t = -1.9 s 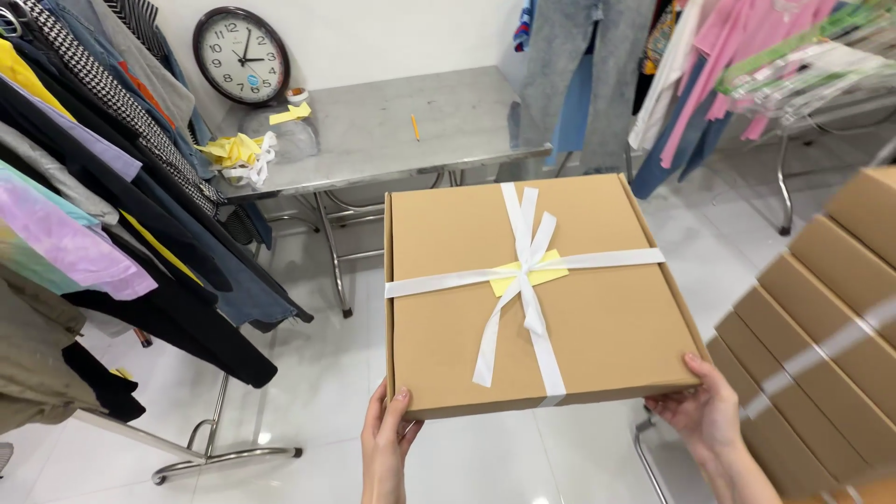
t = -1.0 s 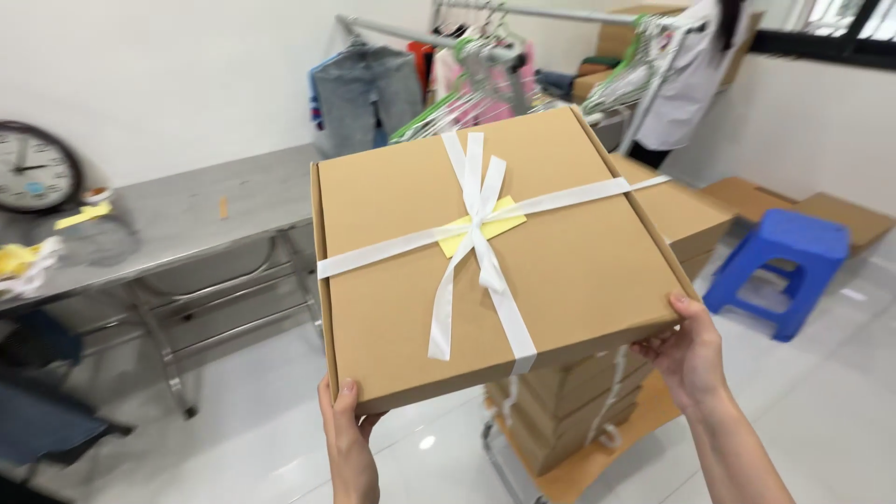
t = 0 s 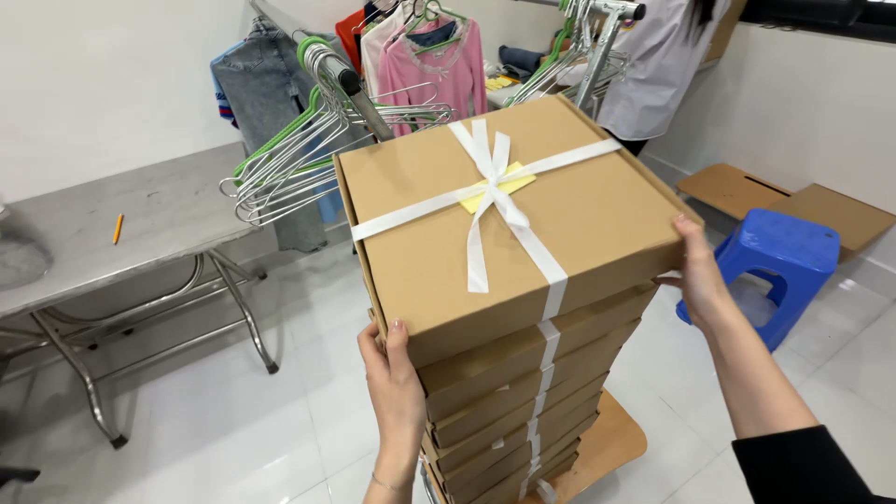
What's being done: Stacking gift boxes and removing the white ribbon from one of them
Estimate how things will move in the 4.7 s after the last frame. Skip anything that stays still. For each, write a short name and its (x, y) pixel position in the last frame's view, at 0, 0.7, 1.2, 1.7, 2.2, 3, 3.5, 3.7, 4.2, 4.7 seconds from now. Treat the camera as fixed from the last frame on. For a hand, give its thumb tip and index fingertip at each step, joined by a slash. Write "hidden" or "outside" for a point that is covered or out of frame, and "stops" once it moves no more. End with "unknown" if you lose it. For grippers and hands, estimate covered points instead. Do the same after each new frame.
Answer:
brown cardboard gift box: (507, 217) (488, 223) (488, 223) hidden hidden hidden hidden hidden hidden hidden
white gift ribbon: (493, 188) (467, 207) (467, 207) hidden hidden hidden hidden hidden hidden hidden
folded yellow note: (497, 188) (486, 224) hidden hidden hidden hidden hidden hidden hidden hidden
left hand: (393, 325)/(396, 326) (335, 458)/(343, 427) outside outside outside outside outside outside outside outside
right hand: (681, 218)/(664, 219) (565, 289)/(564, 284) (224, 457)/(216, 459) (146, 437)/(147, 435) (87, 341)/(91, 340) (63, 264)/(68, 264) (85, 212)/(89, 213) (93, 195)/(98, 197) (116, 188)/(119, 186) (128, 234)/(145, 235)

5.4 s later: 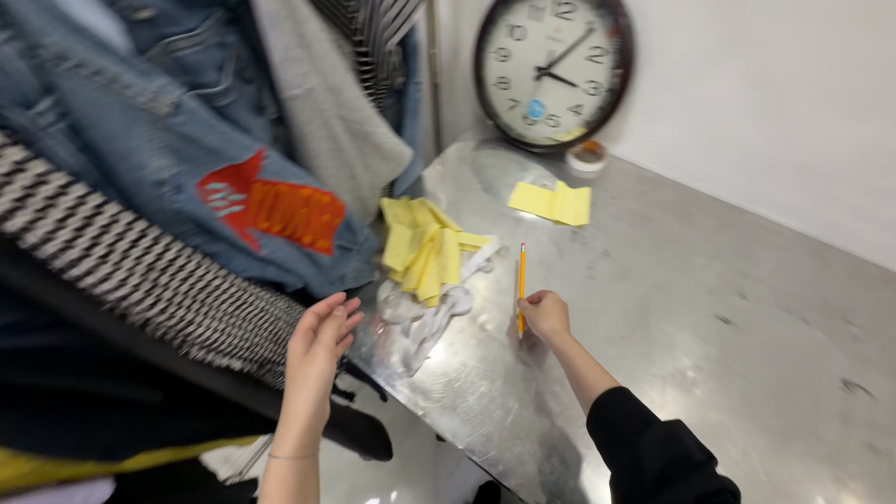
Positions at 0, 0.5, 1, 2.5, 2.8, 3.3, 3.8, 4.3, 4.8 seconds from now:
orange pencil: (521, 290) (498, 283) stops
left hand: (339, 310)/(344, 296) (272, 349)/(280, 335) (475, 278)/(480, 271) (657, 402)/(660, 393) outside outside outside unknown
right hand: (522, 302)/(523, 307) (503, 290)/(509, 295) (779, 372)/(763, 365) outside outside outside unknown

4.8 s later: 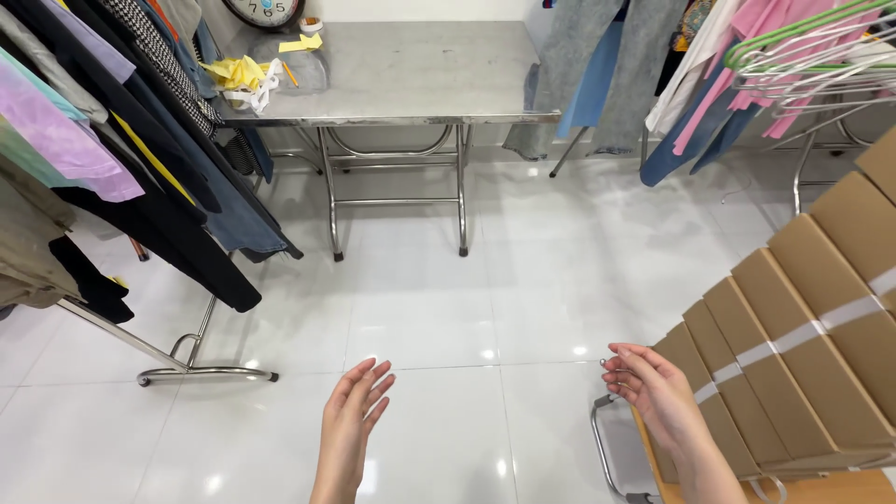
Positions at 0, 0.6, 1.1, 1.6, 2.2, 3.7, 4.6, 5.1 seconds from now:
brown cardboard gift box: (882, 161) (882, 161) (882, 161) (882, 161) outside (523, 322) (374, 126) (384, 90)
white gift ribbon: hidden outside outside outside outside (513, 297) (361, 103) (378, 74)
folded yellow note: hidden outside outside outside outside (517, 298) (364, 106) (381, 77)
left hand: (367, 373)/(375, 361) (507, 345)/(506, 328) outside outside outside outside/(445, 464) (277, 172)/(285, 166) (310, 98)/(317, 109)
right hand: (623, 353)/(610, 349) (800, 369)/(776, 357) outside outside outside (671, 290)/(652, 288) (459, 123)/(458, 127) (454, 98)/(454, 103)

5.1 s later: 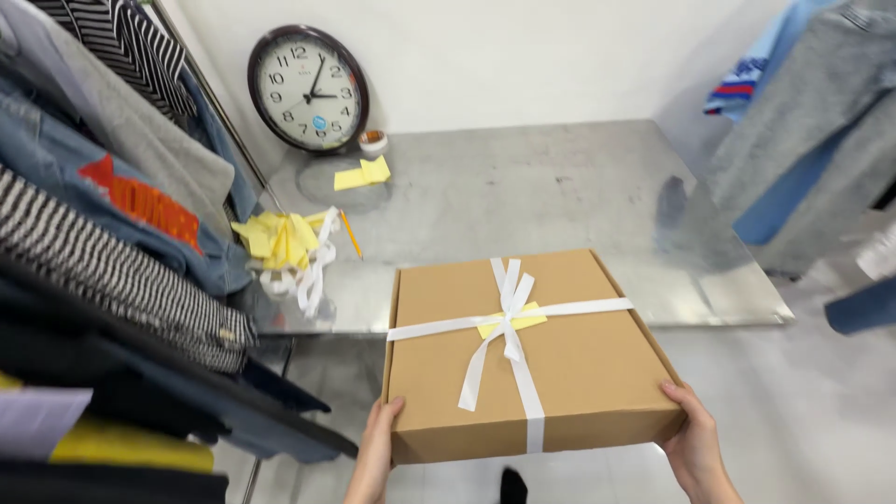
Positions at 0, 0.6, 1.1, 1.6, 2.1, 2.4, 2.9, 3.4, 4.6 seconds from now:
brown cardboard gift box: (521, 350) (469, 205) (466, 194) (475, 196) stops
white gift ribbon: (508, 318) (464, 188) (464, 184) (470, 190) stops
folded yellow note: (511, 321) (467, 193) (468, 191) (474, 198) (476, 201) (466, 195) (372, 172) (360, 176) (391, 214)
left hand: (397, 402)/(402, 391) (380, 225)/(387, 234) (387, 221)/(388, 229) (452, 190)/(451, 191) (457, 201)/(458, 203) (451, 189)/(451, 194) (359, 177)/(356, 182) (347, 189)/(346, 192) (375, 232)/(377, 229)
right hand: (667, 386)/(657, 382) (562, 224)/(560, 232) (544, 211)/(545, 226) (503, 195)/(501, 188) (494, 192)/(495, 189) (495, 191)/(496, 189) (495, 190)/(496, 187) (497, 186)/(498, 186) (502, 196)/(503, 193)

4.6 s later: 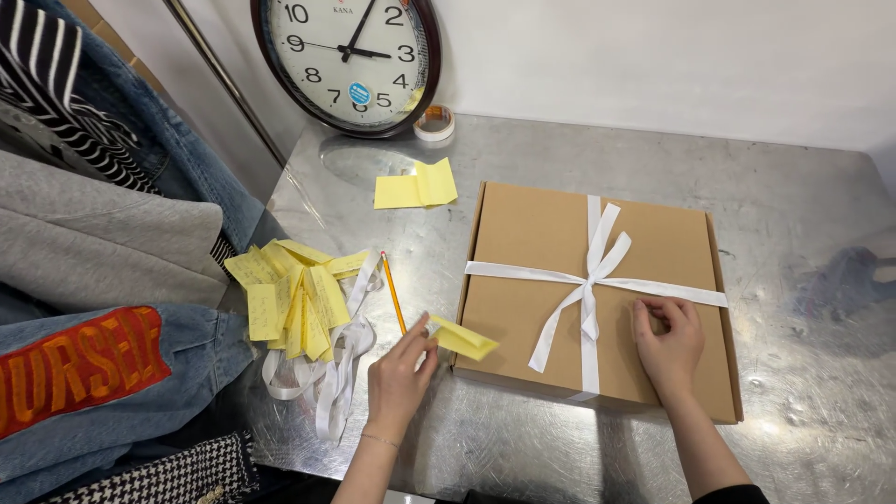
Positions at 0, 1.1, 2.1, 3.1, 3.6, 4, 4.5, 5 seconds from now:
folded yellow note: (463, 339) (424, 193) (439, 186) stops
left hand: (432, 351)/(436, 350) (415, 205)/(414, 206) (588, 306)/(578, 279) (506, 299)/(502, 289) (598, 298)/(593, 272) (551, 275)/(530, 283) (548, 288)/(547, 284) (578, 284)/(576, 280)
right hand: (639, 306)/(641, 302) (638, 303)/(636, 304) (638, 301)/(640, 301) (582, 283)/(578, 278) (758, 386)/(746, 415) (828, 411)/(878, 420) (596, 287)/(599, 286) (612, 289)/(615, 276)

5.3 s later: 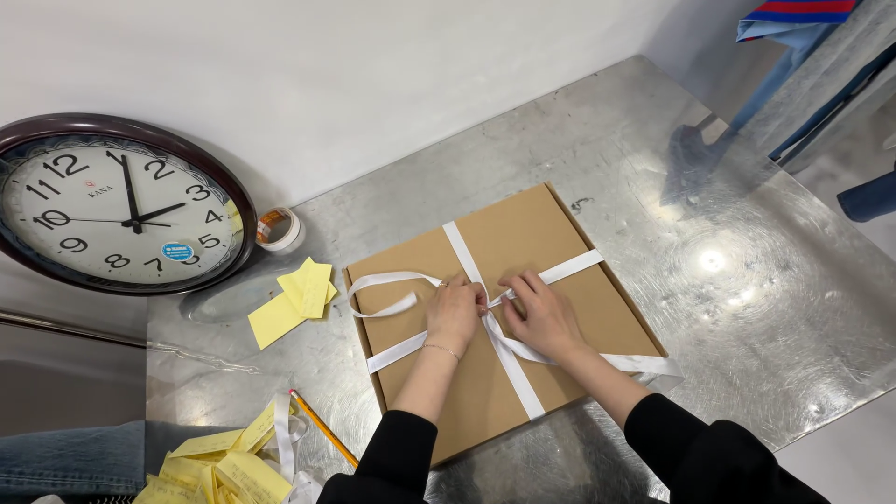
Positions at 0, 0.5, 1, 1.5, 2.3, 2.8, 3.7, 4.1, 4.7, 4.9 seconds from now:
white gift ribbon: (487, 308) (473, 320) (467, 325) (459, 328) (445, 336) (435, 337) (471, 311) (480, 311) (473, 315) (460, 317)
left hand: (485, 306)/(481, 310) (464, 325)/(460, 325) (462, 328)/(458, 321) (418, 335)/(418, 335) (441, 343)/(433, 341) (436, 340)/(428, 342) (446, 342)/(429, 329) (377, 298)/(374, 295) (485, 370)/(467, 370) (462, 387)/(433, 379)
right hand: (507, 304)/(501, 289) (508, 308)/(504, 284) (507, 310)/(503, 286) (505, 311)/(501, 284) (500, 316)/(498, 289) (444, 344)/(446, 340) (536, 292)/(539, 272) (594, 200)/(587, 217) (504, 283)/(516, 265) (496, 281)/(505, 287)

